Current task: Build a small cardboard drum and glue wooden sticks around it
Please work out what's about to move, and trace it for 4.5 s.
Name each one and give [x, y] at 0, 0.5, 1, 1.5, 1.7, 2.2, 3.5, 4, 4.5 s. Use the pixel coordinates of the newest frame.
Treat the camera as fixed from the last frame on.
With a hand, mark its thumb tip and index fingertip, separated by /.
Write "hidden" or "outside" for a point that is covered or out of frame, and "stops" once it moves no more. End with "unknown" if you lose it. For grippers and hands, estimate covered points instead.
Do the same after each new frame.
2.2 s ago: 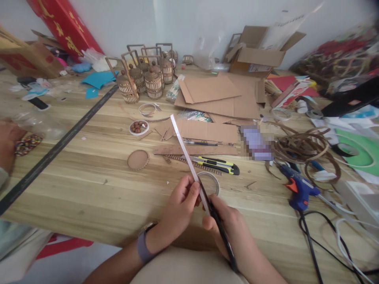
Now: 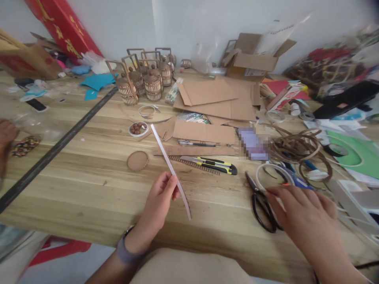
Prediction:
long taped corrugated cardboard strip: [173, 172] [168, 183] [196, 202] [209, 201] [232, 202] [228, 207] [226, 208] [222, 194] [218, 190]
left hand: [179, 174]/[174, 188] [192, 189]/[189, 195] [164, 184]/[168, 186] [173, 192]/[184, 207] [179, 196]/[187, 220] [175, 200]/[176, 203] [177, 202]/[180, 208] [180, 206]/[183, 209] [179, 207]/[182, 213]
right hand: [266, 195]/[267, 194] [201, 202]/[205, 218] unknown

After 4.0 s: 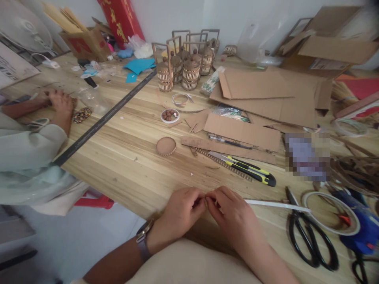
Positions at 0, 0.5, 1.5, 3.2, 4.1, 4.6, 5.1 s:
long taped corrugated cardboard strip: [258, 203] [253, 197] [230, 199] [216, 200] [208, 185] [206, 186] [206, 189]
left hand: [203, 200]/[206, 204] [202, 201]/[204, 207] [190, 188]/[187, 192] [206, 193]/[203, 190] [149, 201]/[138, 189] unknown
right hand: [210, 196]/[207, 203] [212, 197]/[209, 203] [254, 213]/[252, 197] [235, 205]/[233, 190] [217, 194]/[216, 189] [217, 196]/[215, 190] [218, 192]/[213, 190]

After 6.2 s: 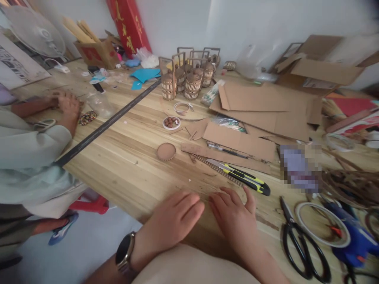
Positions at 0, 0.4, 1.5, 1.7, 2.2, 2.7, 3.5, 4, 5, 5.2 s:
long taped corrugated cardboard strip: [207, 202] [210, 197] [225, 204] [225, 204] [228, 205] [229, 206] [222, 193] [219, 196] [212, 193] [212, 194]
yellow and black utility knife: [245, 179] [245, 179] [235, 164] [235, 164] [257, 181] [258, 168] [257, 163] stops
cardboard disc with black print: hidden hidden hidden hidden hidden hidden [133, 169] [149, 167] [222, 187] [219, 187]
left hand: [197, 207]/[202, 204] [203, 195]/[202, 199] [203, 194]/[200, 198] [203, 194]/[201, 198] [204, 195]/[201, 198] [205, 195]/[202, 199] [209, 197]/[212, 192] [153, 172]/[144, 159] [194, 188]/[196, 183] [194, 187]/[197, 185]
right hand: [218, 197]/[212, 201] [222, 195]/[212, 199] [231, 164]/[233, 159] [232, 167]/[233, 161] [244, 160]/[240, 160] [250, 158]/[248, 158] [222, 195]/[221, 196] [227, 197]/[225, 190] [220, 189]/[214, 189] [218, 189]/[213, 190]

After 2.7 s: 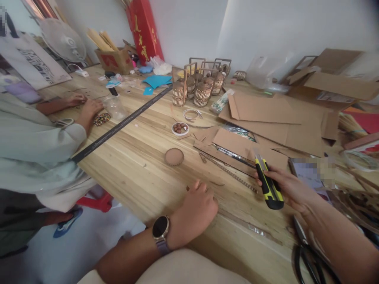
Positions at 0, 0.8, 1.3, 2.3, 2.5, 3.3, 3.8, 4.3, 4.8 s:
long taped corrugated cardboard strip: [236, 219] [229, 205] [225, 207] [219, 204] [218, 205] [217, 203] [217, 203] [217, 203] [264, 217]
cardboard disc with black print: hidden [143, 172] [157, 171] [230, 199] [227, 199] [221, 198] stops
left hand: [211, 205]/[208, 209] [216, 208]/[219, 203] [160, 176]/[152, 163] [200, 196]/[202, 192] [200, 196]/[203, 193] [201, 196]/[206, 195] [201, 197]/[207, 195] [201, 197]/[207, 199] [202, 197]/[205, 203]
right hand: [259, 171]/[257, 171] [229, 206]/[227, 207] [234, 209]/[232, 202] [227, 200]/[221, 199] [225, 200]/[220, 200] [221, 200]/[217, 202] stops

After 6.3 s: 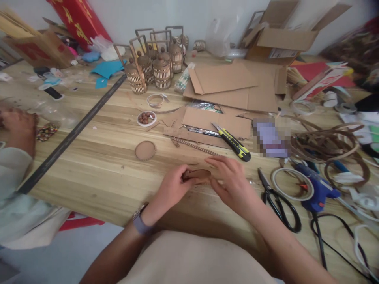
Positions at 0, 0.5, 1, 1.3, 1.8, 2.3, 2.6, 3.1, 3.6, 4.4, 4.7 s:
long taped corrugated cardboard strip: [213, 181] [224, 179] [227, 182] [224, 182] [223, 181] [221, 184] [221, 187] [211, 187] [197, 194] [194, 197] [200, 194]
cardboard disc with black print: [198, 176] [189, 172] [186, 174] [185, 176] [190, 185] [194, 190] [196, 194] [197, 195] [197, 201] [194, 204] [196, 204]
left hand: [197, 177]/[194, 176] [190, 172]/[189, 165] [192, 173]/[191, 168] [191, 175]/[189, 171] [198, 185]/[197, 180] [201, 192]/[201, 188] [202, 198]/[198, 196] [198, 200]/[197, 197] [202, 206]/[205, 203] [201, 206]/[198, 206] [195, 196]/[201, 178]
right hand: [214, 178]/[205, 166] [223, 181]/[219, 176] [222, 181]/[221, 179] [221, 181]/[219, 179] [218, 182]/[218, 182] [213, 188]/[214, 185] [211, 192]/[213, 194] [215, 198]/[213, 201] [207, 193]/[200, 191] [204, 196]/[198, 198] [207, 192]/[204, 192]

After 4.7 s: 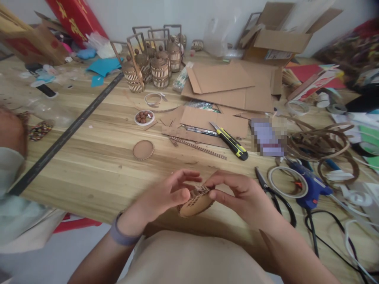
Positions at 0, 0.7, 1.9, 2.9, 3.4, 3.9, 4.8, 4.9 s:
black-handled scissors: [273, 197] [273, 197] [273, 197] [269, 198] [258, 228] [237, 208] stops
long taped corrugated cardboard strip: [199, 193] [200, 187] [200, 189] [193, 186] [198, 196] [202, 198] stops
cardboard disc with black print: [195, 204] [190, 190] [189, 193] [185, 189] [189, 199] stops
left hand: [194, 196]/[200, 177] [204, 195]/[203, 178] [202, 199]/[202, 188] [198, 192]/[197, 183] [204, 214]/[203, 187] [207, 213]/[206, 184] [205, 213]/[207, 186] [205, 210]/[206, 185]
right hand: [206, 191]/[203, 191] [208, 190]/[203, 186] [206, 174]/[208, 182] [273, 209]/[280, 208] [250, 233]/[246, 206] [226, 215]/[231, 194] [232, 213]/[227, 199] [235, 212]/[232, 199]

